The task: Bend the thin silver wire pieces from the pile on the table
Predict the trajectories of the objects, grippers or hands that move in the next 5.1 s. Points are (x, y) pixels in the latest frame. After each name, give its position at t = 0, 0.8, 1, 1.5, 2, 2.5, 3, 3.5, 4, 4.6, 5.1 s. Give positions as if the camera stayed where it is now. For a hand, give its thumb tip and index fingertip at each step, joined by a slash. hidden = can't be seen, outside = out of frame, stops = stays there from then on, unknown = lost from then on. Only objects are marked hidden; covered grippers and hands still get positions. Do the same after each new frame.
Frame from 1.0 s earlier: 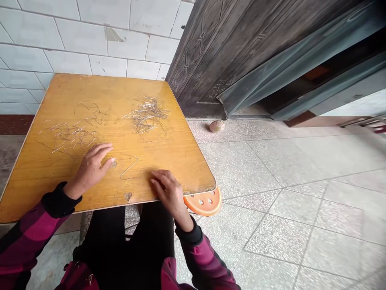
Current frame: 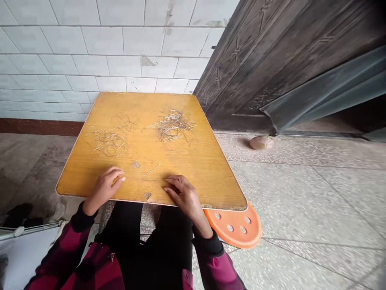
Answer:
thin silver wire piece: (150, 172) (150, 172) (150, 172) (150, 172) (150, 172) (155, 165) hidden hidden hidden hidden hidden
thin silver wire piece: hidden hidden (99, 142) (94, 133) (102, 132) (106, 139) (112, 139) (108, 137) (114, 138) (118, 146) (148, 156)
left hand: (126, 175)/(128, 174) (99, 154)/(99, 157) (92, 146)/(93, 148) (83, 132)/(84, 135) (93, 132)/(93, 133) (98, 140)/(99, 141) (102, 142)/(103, 145) (98, 140)/(99, 142) (98, 140)/(99, 142) (104, 144)/(107, 143) (144, 161)/(146, 153)
right hand: (166, 187)/(164, 181) (165, 186)/(163, 182) (165, 186)/(163, 182) (166, 186)/(163, 182) (159, 183)/(157, 181) (160, 174)/(163, 177) (148, 146)/(146, 142) (116, 148)/(117, 151) (129, 140)/(129, 143) (134, 150)/(132, 150) (151, 149)/(149, 149)

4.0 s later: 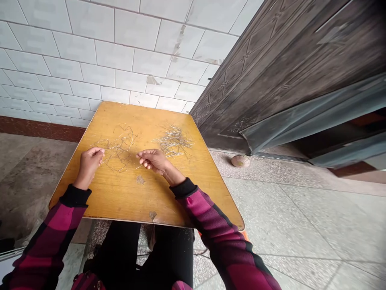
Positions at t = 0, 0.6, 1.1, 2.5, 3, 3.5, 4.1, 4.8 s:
thin silver wire piece: (122, 150) (127, 160) (159, 174) (155, 176) (157, 179) (161, 184) (164, 186) (164, 183)
left hand: (105, 151)/(105, 153) (113, 157)/(116, 156) (154, 178)/(156, 170) (152, 170)/(149, 175) (154, 172)/(151, 178) (154, 175)/(150, 181) (156, 182)/(151, 188) (153, 181)/(147, 186)
right hand: (137, 154)/(137, 157) (142, 165)/(141, 165) (162, 167)/(160, 166) unknown

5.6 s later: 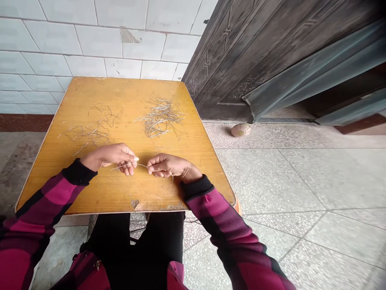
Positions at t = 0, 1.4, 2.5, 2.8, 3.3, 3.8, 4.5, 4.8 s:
thin silver wire piece: (142, 165) (140, 155) (125, 176) (121, 179) (126, 177) (128, 179) (137, 171) (140, 169)
left hand: (140, 163)/(135, 169) (136, 151)/(130, 155) (136, 159)/(132, 162) (138, 163)/(133, 167) (140, 170)/(131, 172) (138, 174)/(132, 176) (133, 180)/(126, 189) (131, 175)/(121, 184)
right hand: (149, 170)/(149, 174) (153, 163)/(148, 160) (132, 194)/(123, 186) (130, 191)/(118, 189) (122, 195)/(117, 193) (123, 198)/(116, 195) (135, 184)/(131, 184) (140, 184)/(137, 183)

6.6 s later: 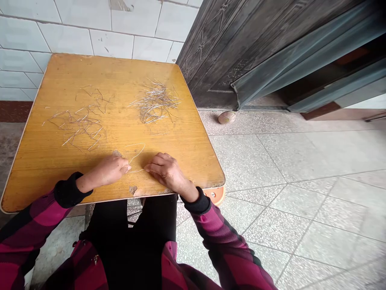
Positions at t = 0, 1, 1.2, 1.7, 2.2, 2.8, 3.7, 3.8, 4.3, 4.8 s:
thin silver wire piece: (133, 160) (134, 152) (134, 152) (132, 157) (136, 160) (139, 152) stops
left hand: (129, 166)/(121, 173) (135, 175)/(140, 169) (137, 178)/(141, 170) (125, 151)/(125, 154) (123, 149)/(123, 154) (136, 166)/(139, 150) (136, 170)/(136, 150) (136, 170)/(137, 150) (134, 170)/(140, 157) (135, 170)/(140, 156)
right hand: (147, 169)/(144, 170) (137, 147)/(138, 146) (139, 147)/(139, 148) (138, 149)/(137, 152) (139, 152)/(137, 154) (144, 146)/(141, 149) (139, 149)/(146, 140) (140, 148)/(147, 139) (145, 185)/(142, 170) (145, 193)/(145, 168)

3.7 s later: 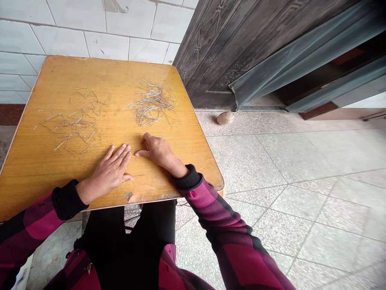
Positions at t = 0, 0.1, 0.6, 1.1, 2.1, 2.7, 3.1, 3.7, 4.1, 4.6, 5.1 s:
thin silver wire piece: hidden hidden hidden hidden hidden hidden hidden hidden (67, 123) (65, 119) (87, 119)
left hand: (131, 175)/(131, 154) (131, 175)/(132, 154) (130, 175)/(135, 161) (130, 175)/(135, 160) (109, 144)/(109, 133) (75, 134)/(74, 129) (80, 158)/(77, 157) (89, 144)/(91, 148) (56, 126)/(59, 131) (48, 118)/(45, 120) (70, 128)/(68, 128)
right hand: (135, 152)/(142, 143) (135, 152)/(143, 142) (140, 191)/(137, 175) (141, 199)/(141, 173) (167, 180)/(165, 171) (169, 176)/(169, 171) (167, 175)/(167, 171) (167, 175)/(165, 172) (162, 173)/(158, 171) (160, 174)/(157, 171) (144, 153)/(141, 151)

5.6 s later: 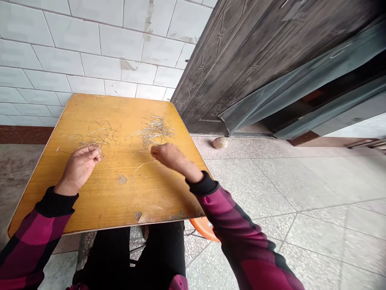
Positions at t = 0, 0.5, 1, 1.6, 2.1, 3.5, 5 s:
thin silver wire piece: (115, 146) (121, 150) (125, 174) (131, 173) (133, 178) (131, 178) (125, 179)
left hand: (99, 152)/(97, 154) (107, 160)/(106, 161) (109, 155)/(112, 161) (128, 178)/(128, 175) (129, 178)/(129, 182) (127, 174)/(125, 179) (120, 166)/(117, 169)
right hand: (154, 152)/(153, 157) (139, 161)/(135, 157) (136, 177)/(134, 179) (134, 171)/(133, 171) (137, 179)/(136, 177) (131, 190)/(133, 183) (134, 188)/(130, 184)

